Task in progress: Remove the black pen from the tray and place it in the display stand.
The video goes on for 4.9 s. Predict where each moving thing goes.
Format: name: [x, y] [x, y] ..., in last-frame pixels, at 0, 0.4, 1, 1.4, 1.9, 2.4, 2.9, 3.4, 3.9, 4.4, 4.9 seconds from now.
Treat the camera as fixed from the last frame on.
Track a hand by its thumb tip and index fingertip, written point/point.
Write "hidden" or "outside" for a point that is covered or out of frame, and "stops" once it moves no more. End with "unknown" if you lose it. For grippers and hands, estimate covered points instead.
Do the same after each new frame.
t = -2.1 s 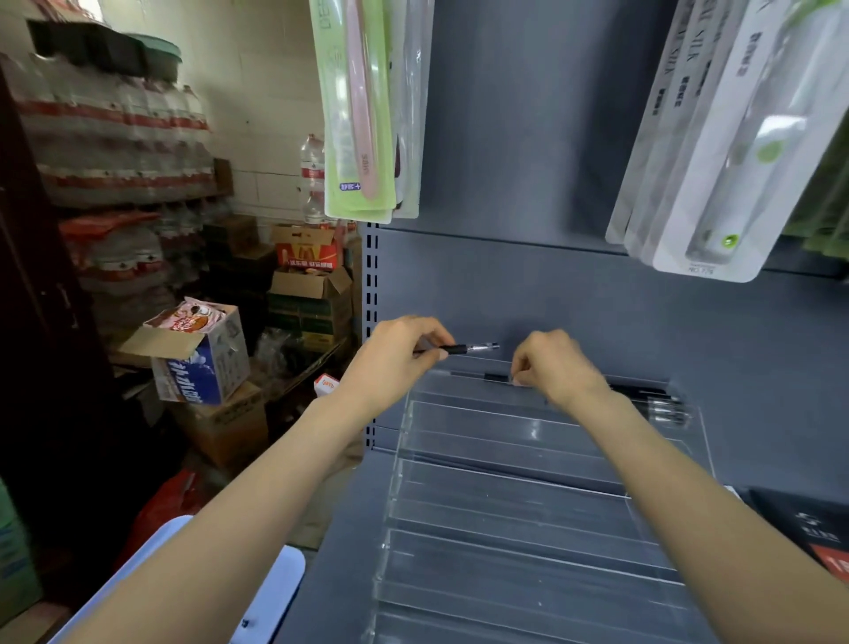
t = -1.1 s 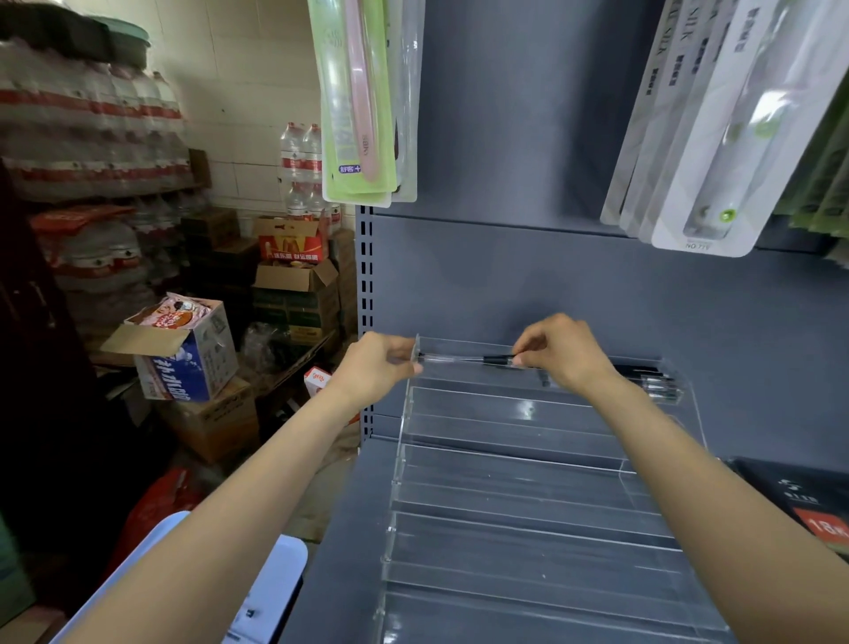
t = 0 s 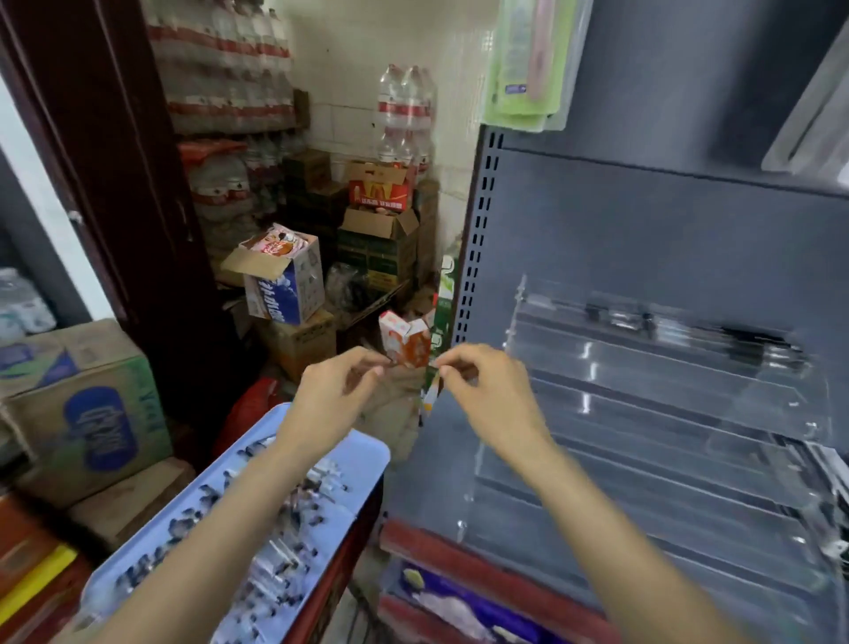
black gel pen: hidden hidden hidden hidden [248, 513] [320, 415] [556, 292] [601, 298] [585, 312] [590, 309] hidden
black gel pen: hidden hidden hidden hidden [204, 510] [318, 384] [541, 287] [521, 271] [521, 282] [552, 279] [589, 306]
left hand: [377, 365]/[390, 361] [213, 501]/[226, 493] [201, 552]/[224, 506] [204, 548]/[227, 507] [210, 508]/[224, 510] [324, 370]/[325, 393] [547, 295]/[544, 292] [533, 269]/[526, 269] [535, 284]/[530, 282] [555, 279]/[556, 274] [573, 296]/[575, 295]
right hand: [445, 364]/[429, 363] [275, 498]/[275, 500] [260, 548]/[274, 551] [253, 554]/[261, 552] [264, 514]/[258, 531] [323, 405]/[325, 415] [579, 284]/[578, 278] [626, 295]/[633, 294] [612, 321]/[612, 316] [613, 309]/[615, 311] [633, 310]/[625, 310]

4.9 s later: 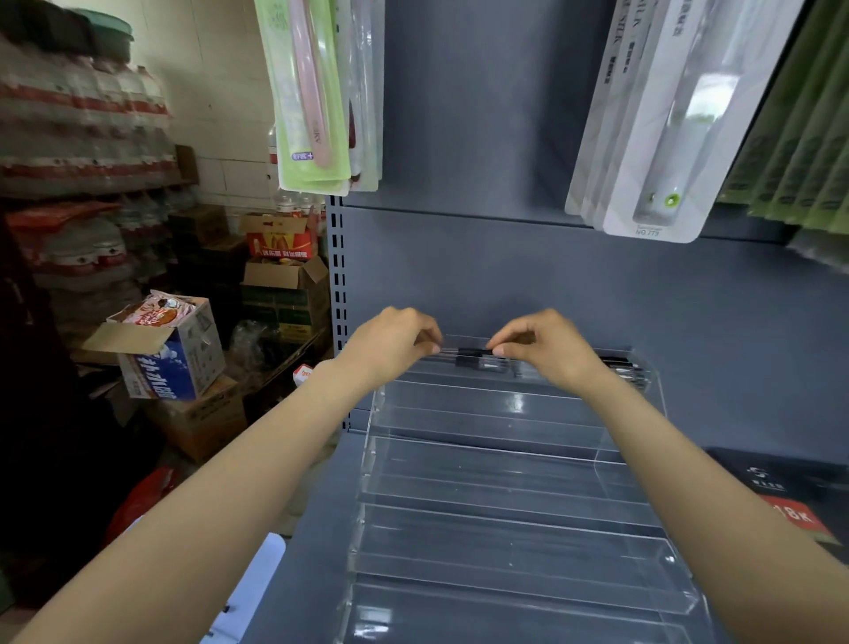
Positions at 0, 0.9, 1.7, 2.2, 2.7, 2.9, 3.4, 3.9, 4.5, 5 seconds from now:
black gel pen: hidden hidden hidden hidden hidden hidden [112, 618] [177, 483] [473, 322] [460, 338]
black gel pen: hidden hidden hidden hidden hidden hidden [52, 619] [144, 501] [392, 315] [410, 306]
left hand: [436, 344]/[441, 342] [414, 347]/[422, 346] [52, 601]/[78, 584] outside outside outside outside/[66, 630] [171, 476]/[156, 515] [384, 318]/[387, 293] [398, 311]/[397, 307]
right hand: [493, 351]/[486, 352] [490, 369]/[485, 366] [134, 595]/[129, 589] outside outside outside outside [189, 462]/[185, 434] [515, 322]/[516, 322] [499, 335]/[498, 336]

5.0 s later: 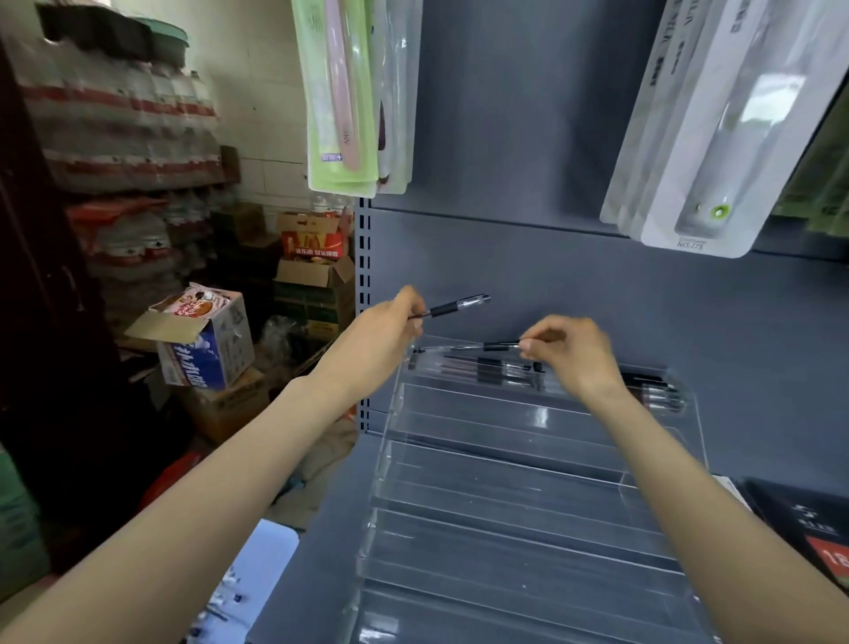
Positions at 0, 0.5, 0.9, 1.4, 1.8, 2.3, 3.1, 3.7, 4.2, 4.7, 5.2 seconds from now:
black gel pen: [432, 311] [446, 332] [463, 340] [475, 354] [473, 358] [471, 355] hidden hidden hidden hidden hidden
black gel pen: hidden hidden hidden hidden hidden hidden hidden hidden outside outside [188, 487]
black gel pen: hidden hidden hidden hidden hidden hidden hidden hidden hidden outside [170, 489]
left hand: [420, 316]/[420, 311] [431, 331]/[437, 325] [449, 338]/[457, 334] [411, 349]/[405, 326] [407, 358]/[409, 333] [405, 354]/[408, 331] [284, 393]/[295, 385] outside outside outside/[36, 605] [195, 477]/[180, 514]
right hand: [523, 345]/[522, 346] [523, 361]/[516, 361] [508, 329]/[503, 323] [528, 352]/[524, 349] [509, 362]/[508, 362] [511, 367]/[507, 359] [323, 387]/[310, 389] outside outside outside [203, 494]/[221, 481]

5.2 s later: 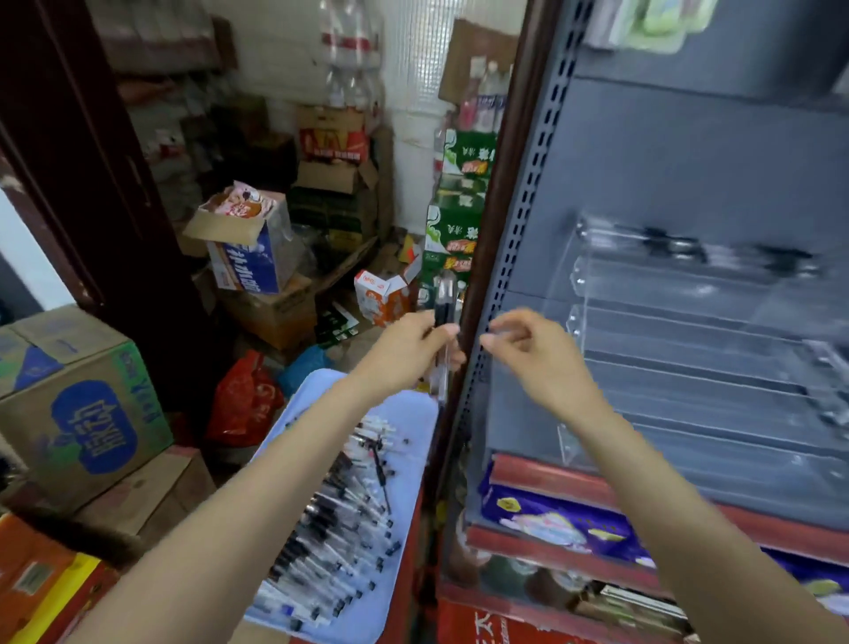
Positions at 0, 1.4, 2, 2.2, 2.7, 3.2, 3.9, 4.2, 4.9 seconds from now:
black gel pen: [447, 332] [653, 233] [665, 238] hidden hidden hidden hidden hidden hidden
black gel pen: [440, 332] [639, 209] [665, 226] [662, 230] [657, 232] [659, 233] hidden hidden hidden
left hand: [458, 322]/[456, 350] [639, 205]/[634, 204] [664, 224]/[658, 215] [645, 232]/[640, 229] [646, 230]/[631, 233] [639, 230]/[636, 227] [426, 334]/[427, 331] [299, 447]/[308, 440] [300, 507]/[310, 500]
right hand: [479, 333]/[483, 325] [688, 236]/[685, 238] [704, 221]/[699, 222] [705, 226]/[695, 229] [699, 232]/[686, 236] [687, 244]/[687, 240] [480, 316]/[466, 316] [361, 450]/[355, 444] [388, 509]/[381, 506]

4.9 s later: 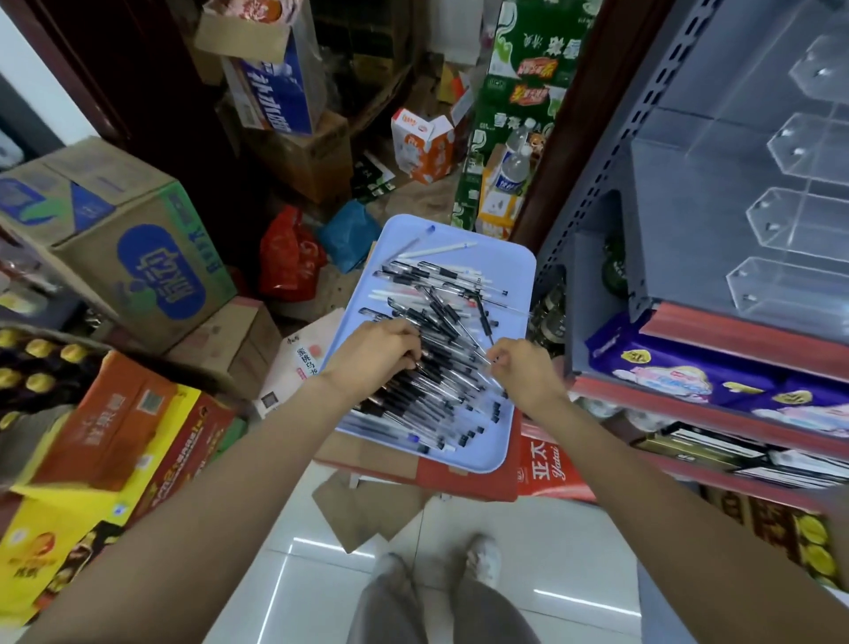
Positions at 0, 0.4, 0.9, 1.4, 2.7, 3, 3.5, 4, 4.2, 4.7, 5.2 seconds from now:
black gel pen: [414, 348] [408, 341] [524, 184] outside outside outside outside outside outside stops
black gel pen: [467, 335] [464, 330] [578, 211] outside outside outside outside outside outside outside outside
left hand: [413, 355]/[420, 348] [426, 348]/[422, 344] [557, 181]/[554, 194] outside outside outside outside outside outside outside outside/[847, 3]
right hand: [501, 359]/[490, 357] [502, 352]/[491, 350] [551, 268]/[558, 270] outside outside outside outside outside outside outside outside

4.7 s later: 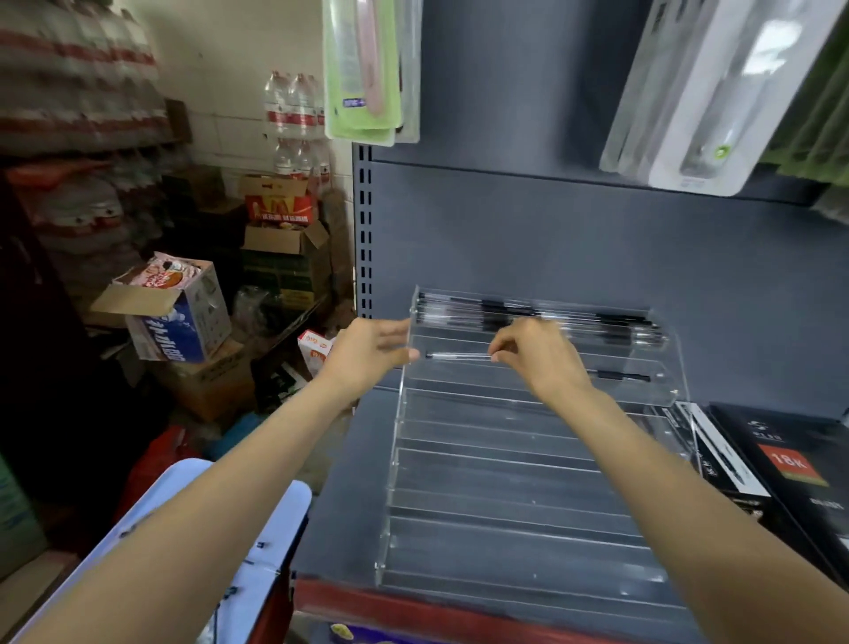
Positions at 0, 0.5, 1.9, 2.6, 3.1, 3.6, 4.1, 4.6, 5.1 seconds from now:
black gel pen: [480, 356] [469, 359] hidden hidden hidden hidden [373, 394] hidden hidden
black gel pen: hidden hidden hidden [165, 560] [157, 571] [74, 545] [261, 416] [509, 350] [569, 353]
black gel pen: [204, 604] [204, 604] [204, 604] [215, 603] [208, 585] [164, 551] [297, 458] [575, 390] [659, 335]
left hand: [420, 352]/[410, 317] [419, 352]/[409, 317] [73, 638]/[105, 605] [137, 581]/[174, 553] [151, 568]/[160, 556] [89, 521]/[89, 508] [267, 414]/[290, 402] [510, 355]/[518, 344] [569, 358]/[580, 344]
right hand: [498, 351]/[490, 354] [479, 352]/[472, 351] [161, 620]/[174, 587] [216, 606]/[225, 586] [211, 590]/[216, 573] [158, 541]/[198, 493] [308, 439]/[311, 450] [574, 393]/[591, 393] [686, 342]/[673, 336]

